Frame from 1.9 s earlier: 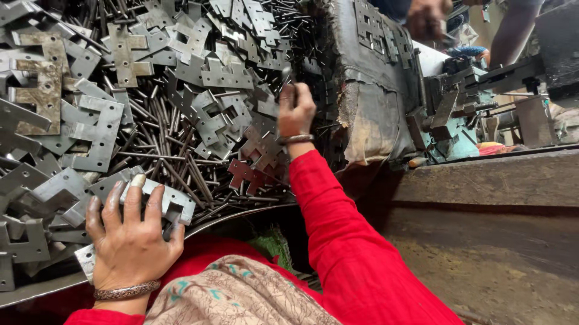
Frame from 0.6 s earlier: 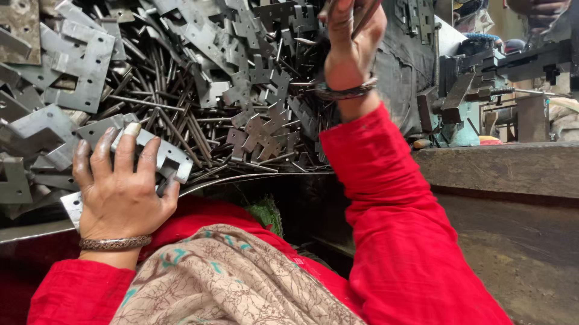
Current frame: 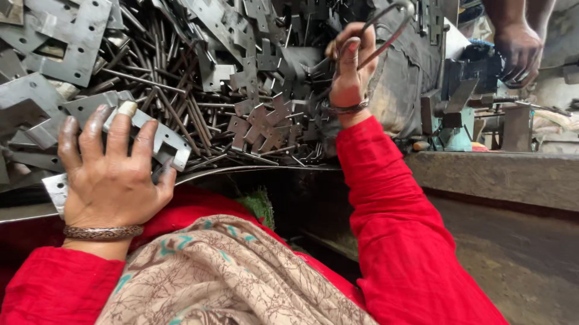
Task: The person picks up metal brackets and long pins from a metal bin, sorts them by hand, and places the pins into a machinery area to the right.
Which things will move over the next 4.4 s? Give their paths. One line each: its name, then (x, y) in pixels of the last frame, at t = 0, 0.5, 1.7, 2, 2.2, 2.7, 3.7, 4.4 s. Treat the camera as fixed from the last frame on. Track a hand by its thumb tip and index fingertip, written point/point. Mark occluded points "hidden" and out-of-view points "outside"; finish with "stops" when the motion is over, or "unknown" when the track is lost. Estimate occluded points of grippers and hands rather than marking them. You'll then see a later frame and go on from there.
U-shaped metal rod tool: (385, 34) (325, 66) outside (319, 32) (306, 42) outside (322, 81) (328, 60)
left hand: (169, 166)/(152, 127) (174, 167)/(154, 128) (164, 177)/(142, 134) (160, 176)/(140, 135) (163, 175)/(142, 132) (168, 173)/(147, 129) (164, 170)/(144, 130) (161, 173)/(144, 133)
right hand: (356, 52)/(346, 48) (320, 87)/(320, 95) (311, 9)/(309, 8) unknown

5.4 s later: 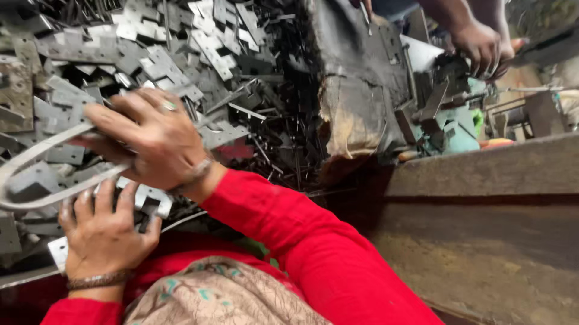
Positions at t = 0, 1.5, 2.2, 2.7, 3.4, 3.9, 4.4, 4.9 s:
U-shaped metal rod tool: (59, 167) hidden outside stops
notched steel hinge plate: hidden hidden hidden hidden hidden (122, 200) (126, 192) (108, 194)
left hand: (158, 216)/(136, 184) (159, 220)/(139, 190) (118, 212)/(118, 201) (132, 226)/(104, 207) outside (119, 182)/(111, 164) (117, 186)/(112, 176) (106, 173)/(97, 164)
right hand: (105, 137)/(103, 106) (290, 166)/(304, 148) (284, 173)/(287, 151) (283, 163)/(284, 146) (227, 115)/(226, 89) (290, 136)/(301, 115) (303, 191)/(316, 171) (311, 169)/(309, 162)

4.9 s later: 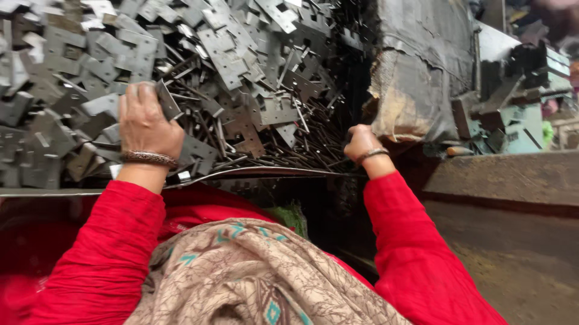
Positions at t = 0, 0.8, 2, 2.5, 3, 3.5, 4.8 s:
notched steel hinge plate: (166, 99) (176, 163) (416, 83) (416, 83) (416, 83) hidden hidden
shiny steel hinge plate: hidden hidden (2, 127) (161, 83) (200, 176) (454, 86) hidden
dark steel hinge plate: hidden hidden (259, 108) (289, 97) (222, 166) hidden hidden
left hand: (161, 103)/(155, 93) (179, 123)/(208, 119) outside (168, 77)/(170, 71) (177, 120)/(215, 128) (181, 149)/(156, 120) (201, 153)/(162, 125)
right hand: (348, 143)/(347, 136) (227, 156)/(211, 125) (263, 119)/(246, 98) (303, 88)/(290, 89) (226, 165)/(207, 141) (434, 78)/(444, 59) (279, 117)/(282, 103)

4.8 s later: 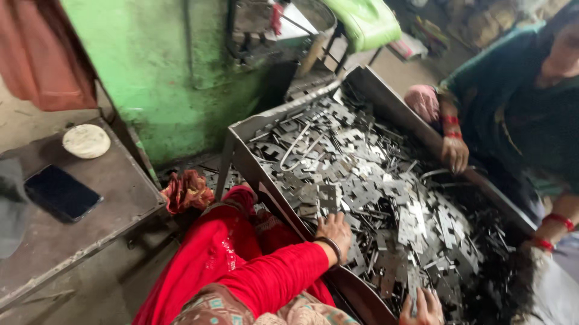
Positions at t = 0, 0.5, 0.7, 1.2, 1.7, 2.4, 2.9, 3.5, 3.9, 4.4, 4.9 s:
notched steel hinge plate: hidden hidden (368, 243) (358, 224) (345, 201) (388, 278) (349, 226) (415, 278) outside outside outside
dark steel hinge plate: hidden hidden hidden hidden (428, 289) (434, 284) (447, 289) (420, 282) outside outside outside
notched steel hinge plate: hidden hidden hidden hidden hidden hidden hidden hidden hidden (363, 212) (373, 268)
left hand: (345, 259)/(340, 227) (359, 261)/(363, 239) (373, 254)/(376, 242) (356, 221)/(358, 212) (338, 204)/(341, 195) (372, 276)/(374, 272) (350, 219)/(357, 221) (376, 286)/(383, 257) (335, 242)/(336, 242) (363, 217)/(366, 213) (355, 265)/(353, 263)

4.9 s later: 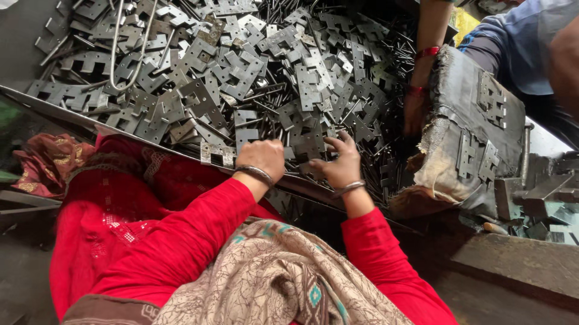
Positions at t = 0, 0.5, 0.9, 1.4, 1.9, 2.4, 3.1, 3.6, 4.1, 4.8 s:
notched steel hinge plate: (286, 153) (235, 135) (276, 167) (345, 160) (482, 143) (468, 148) hidden hidden hidden hidden
dark steel hinge plate: (312, 147) (335, 152) (285, 169) (346, 164) (481, 146) (471, 150) hidden hidden hidden hidden
shiny steel hinge plate: hidden hidden hidden hidden (230, 96) (220, 49) (254, 123) (218, 111) (283, 171) (472, 144)
dark steel hinge plate: hidden hidden hidden hidden hidden (310, 146) (349, 135) (335, 145) (289, 176) (474, 147)
left hand: (273, 152)/(272, 151) (246, 117)/(251, 114) (271, 133)/(291, 137) (222, 105)/(203, 67) (232, 100)/(229, 98) (199, 56)/(178, 49) (244, 118)/(241, 116) (225, 97)/(230, 90) (270, 131)/(295, 144) (278, 157)/(273, 152)
right hand: (312, 163)/(325, 139) (329, 163)/(328, 150) (294, 180)/(286, 162) (347, 163)/(344, 144) (467, 151)/(480, 130) (332, 164)/(315, 148) (361, 132)/(356, 127) (339, 146)/(336, 133) (292, 178)/(284, 150) (463, 152)/(480, 133)

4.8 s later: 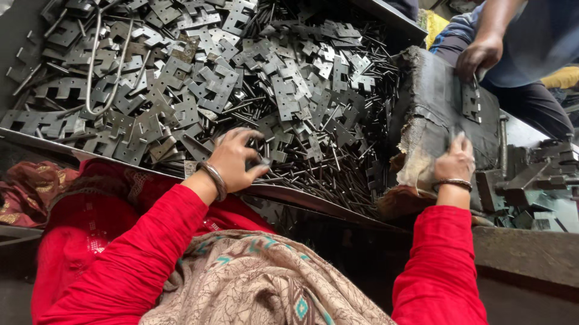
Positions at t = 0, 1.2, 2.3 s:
notched steel hinge plate: (256, 155) (209, 113) (428, 128)
dark steel hinge plate: hidden (336, 134) (431, 132)
left hand: (261, 167)/(256, 163) (234, 115)/(236, 109) (250, 151)/(242, 129)
right hand: (447, 149)/(462, 128) (340, 122)/(344, 111) (413, 133)/(422, 117)

